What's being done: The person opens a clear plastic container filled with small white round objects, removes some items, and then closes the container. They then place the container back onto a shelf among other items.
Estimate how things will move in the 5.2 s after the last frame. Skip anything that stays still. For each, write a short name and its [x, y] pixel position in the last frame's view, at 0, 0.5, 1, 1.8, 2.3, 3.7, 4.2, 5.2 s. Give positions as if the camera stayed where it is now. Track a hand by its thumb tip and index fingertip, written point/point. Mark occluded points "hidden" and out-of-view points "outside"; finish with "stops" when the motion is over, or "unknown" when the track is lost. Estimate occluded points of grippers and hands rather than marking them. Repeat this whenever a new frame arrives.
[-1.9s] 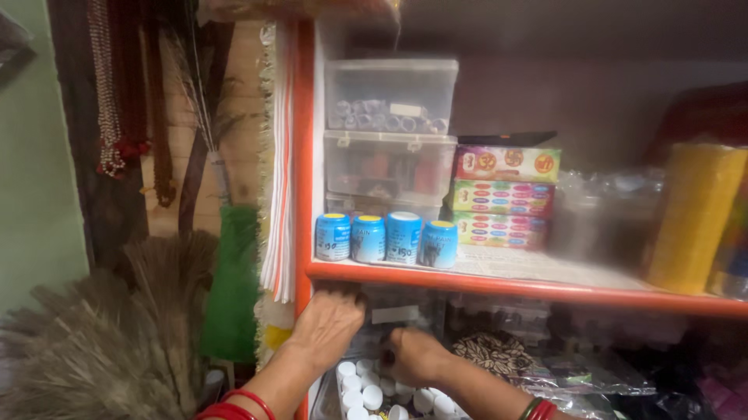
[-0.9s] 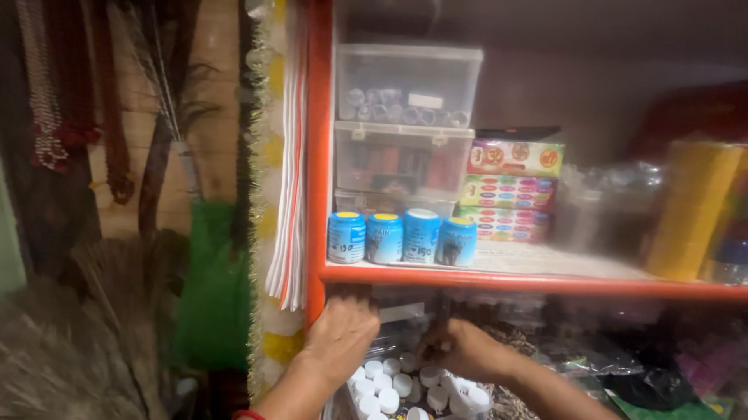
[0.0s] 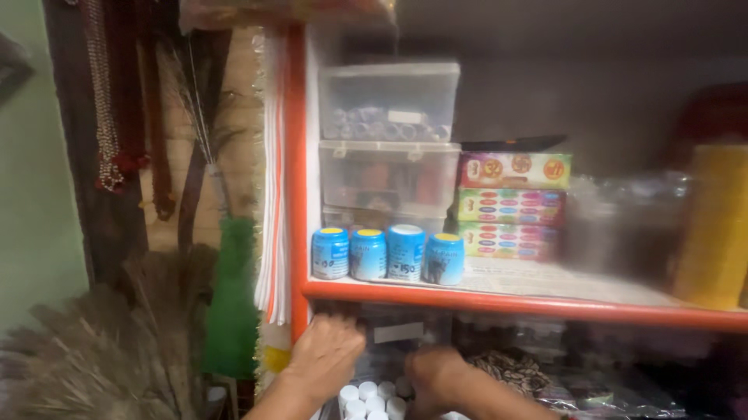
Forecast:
small white-capped bottle: hidden hidden hidden hidden hidden hidden [457, 367] [420, 396]
left hand: [347, 350]/[349, 347] [345, 352]/[350, 343] [347, 350]/[353, 338] [371, 355]/[354, 344] [384, 352]/[360, 340] stops
right hand: [420, 413]/[427, 392] [415, 403]/[425, 387] [414, 405]/[425, 385] [404, 359]/[411, 347] [420, 379]/[414, 369] [427, 371]/[427, 368] [434, 347]/[431, 354] [416, 403]/[404, 399]

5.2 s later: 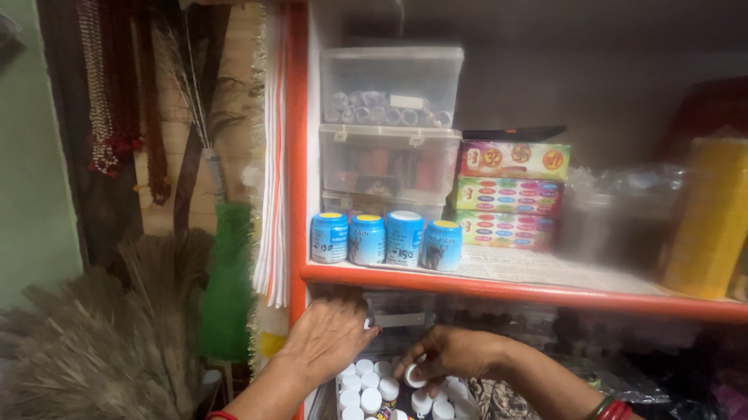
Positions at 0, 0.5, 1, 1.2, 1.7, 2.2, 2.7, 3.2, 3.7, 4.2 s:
clear plastic container with hinged lid: [395, 362] [392, 359] [393, 357] [394, 357] [392, 355] [394, 355] [393, 355] [396, 340] stops
right hand: [412, 383]/[400, 379] [407, 366]/[402, 366] [406, 364]/[400, 365] [408, 371]/[402, 367] [409, 406]/[393, 410] [425, 407]/[416, 402] [422, 407]/[424, 399] [377, 399]/[360, 385] [369, 390]/[374, 376] [383, 413]/[370, 410]

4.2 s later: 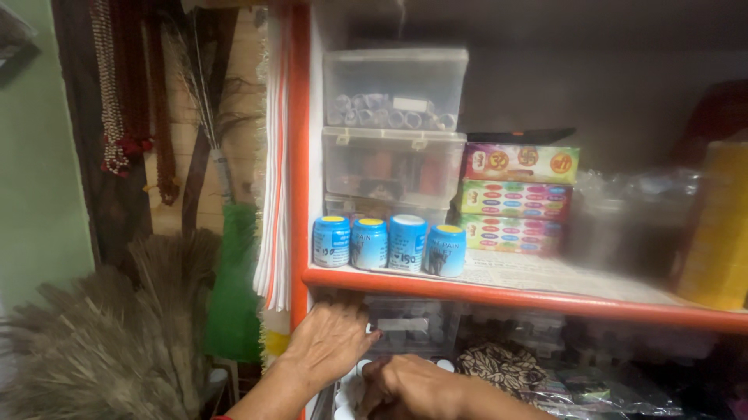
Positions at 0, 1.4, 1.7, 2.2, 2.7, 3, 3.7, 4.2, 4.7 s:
small white-capped bottle with colorful label: hidden hidden [375, 406] [403, 370] hidden hidden hidden hidden hidden
right hand: outside/[370, 417] [384, 416]/[375, 411] [378, 393]/[375, 386] [417, 359]/[415, 356] [398, 399]/[390, 388] [413, 406]/[408, 390] [410, 393]/[417, 394] [419, 381]/[421, 397] [411, 419]/[411, 414]

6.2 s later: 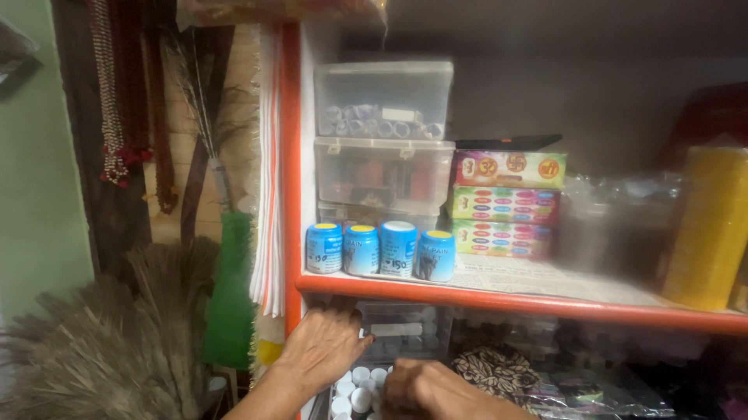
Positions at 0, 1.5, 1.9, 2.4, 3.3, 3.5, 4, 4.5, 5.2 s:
small white-capped bottle: [361, 334] [362, 341] [345, 351] [342, 363] [339, 386] [337, 390] [338, 391] stops
left hand: [371, 342]/[345, 336] [372, 353]/[354, 332] [337, 363]/[342, 332] [328, 375]/[343, 340] [339, 404]/[338, 370] [342, 406]/[335, 393] [330, 399]/[337, 373] [327, 398]/[327, 388] [340, 406]/[332, 381]
right hand: [401, 419]/[413, 413] [371, 413]/[365, 410] [377, 405]/[352, 395] [378, 398]/[389, 395] [373, 408]/[352, 397] [374, 409]/[352, 396] [371, 406]/[351, 391] [370, 406]/[354, 388] [377, 404]/[364, 385]

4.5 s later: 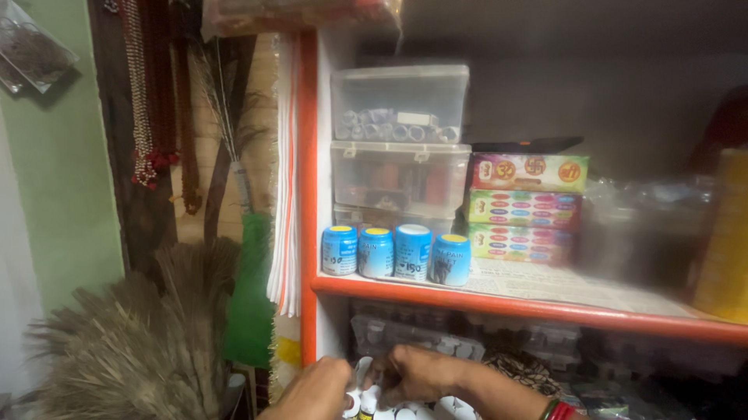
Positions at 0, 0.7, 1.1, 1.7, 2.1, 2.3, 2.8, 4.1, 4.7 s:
left hand: [341, 399]/[342, 389] [354, 408]/[347, 383] [350, 407]/[346, 391] [363, 416]/[362, 397] [360, 410]/[361, 398] [367, 405]/[365, 387] [383, 411]/[379, 395] [363, 383]/[377, 377] [396, 391]/[376, 364]
right hand: [383, 410]/[368, 390] [391, 408]/[379, 388] [392, 413]/[381, 392] [392, 408]/[383, 392] [398, 398]/[391, 385] [427, 401]/[401, 403] [405, 403]/[398, 401] [403, 388]/[387, 376] [419, 367]/[406, 362]

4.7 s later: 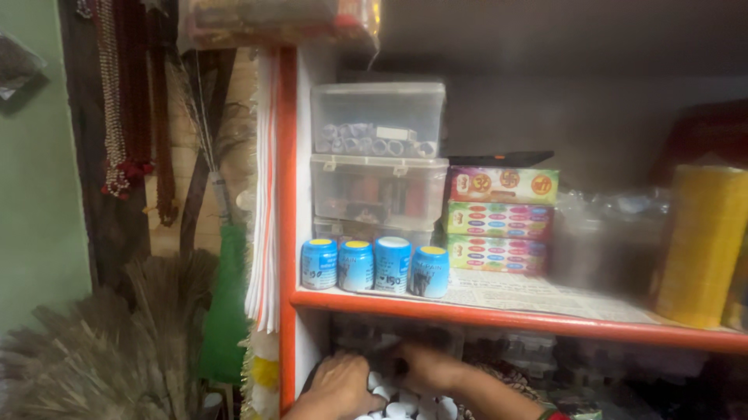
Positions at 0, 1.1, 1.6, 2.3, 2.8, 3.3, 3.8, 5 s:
left hand: [378, 405]/[357, 378] [361, 354]/[356, 354] [362, 350]/[357, 355] [368, 369]/[346, 358] [368, 378]/[355, 371] [366, 384]/[356, 374] [365, 384]/[348, 369] [366, 381]/[365, 377]
right hand: [401, 379]/[388, 374] [370, 388]/[366, 388] [370, 394]/[368, 390] [372, 374]/[380, 367] [369, 370]/[376, 363] [372, 378]/[379, 372] [376, 377]/[384, 371] [387, 376]/[399, 365]

